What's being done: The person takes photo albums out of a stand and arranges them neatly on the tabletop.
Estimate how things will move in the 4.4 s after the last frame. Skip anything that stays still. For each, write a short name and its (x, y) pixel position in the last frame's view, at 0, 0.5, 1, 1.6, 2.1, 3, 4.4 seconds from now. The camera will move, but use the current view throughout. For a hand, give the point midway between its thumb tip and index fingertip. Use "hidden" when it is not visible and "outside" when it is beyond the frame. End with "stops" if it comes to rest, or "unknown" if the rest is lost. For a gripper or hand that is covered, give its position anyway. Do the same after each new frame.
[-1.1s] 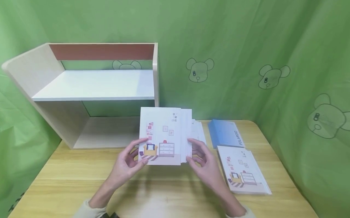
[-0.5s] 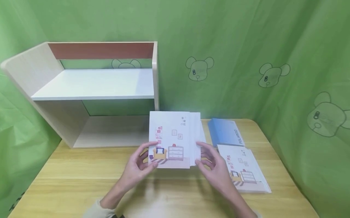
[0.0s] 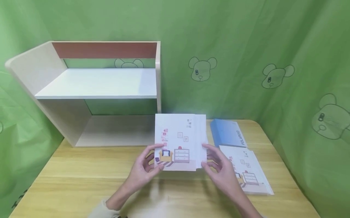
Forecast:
stack of white photo albums with illustrated room cover: (180, 142) (186, 146) (189, 151) (191, 159) (192, 165) (194, 171) (194, 170)
left hand: (173, 155) (179, 158) (181, 162) (183, 170) (186, 175) (189, 178) (190, 175)
right hand: (211, 154) (217, 158) (220, 163) (220, 171) (221, 177) stops

